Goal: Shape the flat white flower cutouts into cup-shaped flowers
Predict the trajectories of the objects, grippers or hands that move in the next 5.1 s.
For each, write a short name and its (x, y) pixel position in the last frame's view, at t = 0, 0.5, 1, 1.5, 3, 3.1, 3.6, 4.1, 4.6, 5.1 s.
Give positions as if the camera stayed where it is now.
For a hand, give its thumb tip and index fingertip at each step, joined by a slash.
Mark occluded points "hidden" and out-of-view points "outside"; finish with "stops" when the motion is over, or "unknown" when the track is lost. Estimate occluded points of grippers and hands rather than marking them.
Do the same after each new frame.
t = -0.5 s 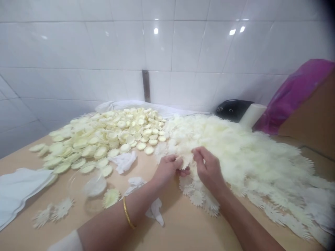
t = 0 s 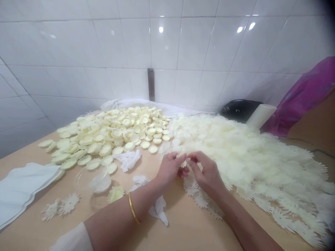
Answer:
small stack of cream flower cutouts: (184, 163) (185, 167) (186, 162) (188, 164) (190, 161) (191, 161) (196, 163) (197, 162) (195, 163) (190, 162)
left hand: (187, 154)/(185, 162) (189, 154)/(186, 167) (192, 161)/(190, 163) (190, 156)/(189, 165) (192, 159)/(195, 166) (194, 160)/(198, 168) (196, 164)/(198, 166) (199, 162)/(197, 166) (198, 162)/(198, 161) (192, 161)/(189, 162)
right hand: (192, 161)/(189, 163) (191, 162)/(190, 167) (208, 149)/(208, 156) (192, 161)/(192, 164) (194, 163)/(197, 163) (195, 163)/(199, 164) (197, 157)/(203, 165) (203, 152)/(205, 159) (199, 154)/(201, 163) (196, 155)/(196, 159)

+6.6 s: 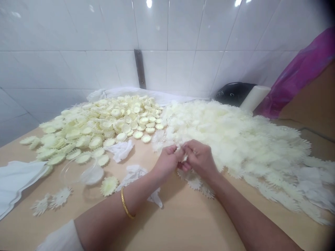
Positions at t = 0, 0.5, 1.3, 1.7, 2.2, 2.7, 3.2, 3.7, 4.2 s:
small stack of cream flower cutouts: (183, 155) (186, 150) (192, 162) (181, 153) (176, 152) (183, 155) (184, 151) stops
left hand: (190, 149)/(189, 154) (189, 148)/(190, 152) (199, 158)/(200, 160) (185, 146)/(181, 155) (171, 137)/(182, 154) (180, 145)/(192, 159) (192, 153)/(193, 160) (186, 153)/(184, 154) (186, 152)/(185, 153)
right hand: (184, 146)/(184, 154) (189, 136)/(194, 149) (217, 126)/(216, 138) (214, 128)/(213, 131) (181, 149)/(183, 153) (181, 158)/(189, 155) (188, 145)/(192, 152) (191, 143)/(191, 147) (189, 147)/(186, 152)

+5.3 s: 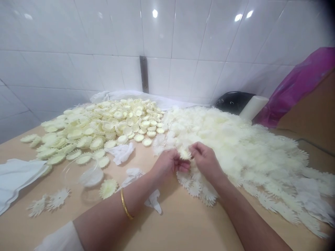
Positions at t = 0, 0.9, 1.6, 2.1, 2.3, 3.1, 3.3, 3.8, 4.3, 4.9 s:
small stack of cream flower cutouts: (184, 153) (185, 153) (179, 158) (185, 156) (187, 153) (179, 156) (183, 157) (188, 161) (178, 154) (181, 158)
left hand: (182, 157)/(185, 156) (188, 155)/(186, 151) (186, 152)/(183, 152) (189, 156)/(191, 155) (188, 153)/(191, 151) (187, 153)/(188, 156) (190, 155)/(189, 161) (195, 159)/(197, 162) (183, 148)/(179, 157) (183, 148)/(184, 159)
right hand: (190, 147)/(192, 154) (189, 146)/(191, 152) (186, 151)/(183, 157) (190, 143)/(195, 153) (194, 140)/(197, 150) (181, 150)/(184, 158) (185, 148)/(188, 161) (212, 134)/(209, 139) (204, 139)/(201, 141) (182, 156)/(188, 155)

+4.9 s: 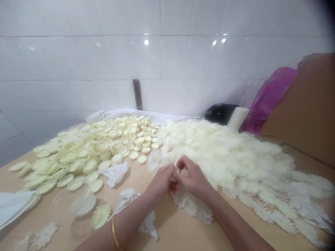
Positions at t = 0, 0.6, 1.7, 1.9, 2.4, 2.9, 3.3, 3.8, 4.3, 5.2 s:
small stack of cream flower cutouts: (175, 174) (181, 174) (178, 168) (175, 168) (171, 168) (177, 169) (170, 170) (173, 168) stops
left hand: (176, 163)/(179, 174) (184, 172)/(188, 173) (180, 173)/(180, 166) (180, 172)/(179, 166) (180, 169)/(176, 169) (182, 171)/(180, 170) (175, 167)/(173, 168) (176, 170)/(173, 166) (176, 165)/(175, 170) (177, 166)/(178, 171)
right hand: (176, 171)/(181, 170) (180, 167)/(182, 171) (184, 161)/(187, 169) (180, 164)/(183, 171) (174, 169)/(180, 172) (185, 159)/(189, 166) (201, 148)/(201, 151) (194, 154)/(193, 159) (181, 164)/(181, 169) (178, 172)/(178, 172)

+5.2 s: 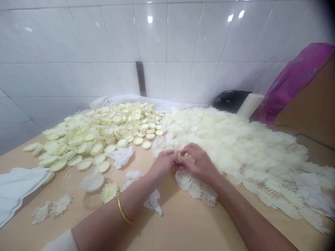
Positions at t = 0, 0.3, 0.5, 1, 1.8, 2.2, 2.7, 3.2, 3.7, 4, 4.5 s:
left hand: (181, 152)/(182, 157) (186, 152)/(187, 156) (186, 157)/(184, 154) (184, 158)/(179, 154) (183, 156)/(180, 155) (186, 156)/(181, 158) (189, 152)/(188, 160) (186, 152)/(182, 161) (183, 153)/(180, 160) (176, 147)/(178, 158) (176, 146)/(181, 157)
right hand: (183, 158)/(182, 158) (187, 154)/(185, 159) (189, 150)/(191, 155) (180, 156)/(183, 156) (191, 142)/(191, 149) (180, 153)/(181, 159) (189, 141)/(194, 154) (213, 133)/(216, 143) (205, 144)/(196, 138) (183, 152)/(181, 155) (182, 158)/(180, 158)

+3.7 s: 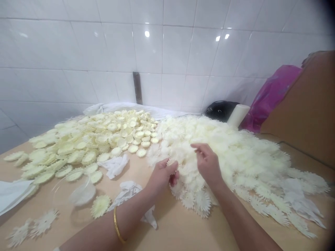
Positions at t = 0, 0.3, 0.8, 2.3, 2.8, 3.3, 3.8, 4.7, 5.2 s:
small stack of cream flower cutouts: (173, 166) (174, 165) (173, 168) (173, 167) (175, 163) (179, 162) (181, 165) (182, 164) (178, 165)
left hand: (179, 162)/(176, 169) (172, 156)/(174, 166) (172, 155)/(177, 166) (174, 155)/(177, 167) (184, 163)/(180, 167) (180, 163)/(175, 164) (184, 165)/(179, 168) stops
right hand: (199, 153)/(191, 147) (179, 160)/(177, 164) (178, 166)/(176, 167) (178, 164)/(178, 166) (181, 161)/(182, 166) (183, 157)/(187, 164) (187, 154)/(190, 163) (186, 150)/(187, 163) (180, 158)/(185, 169)

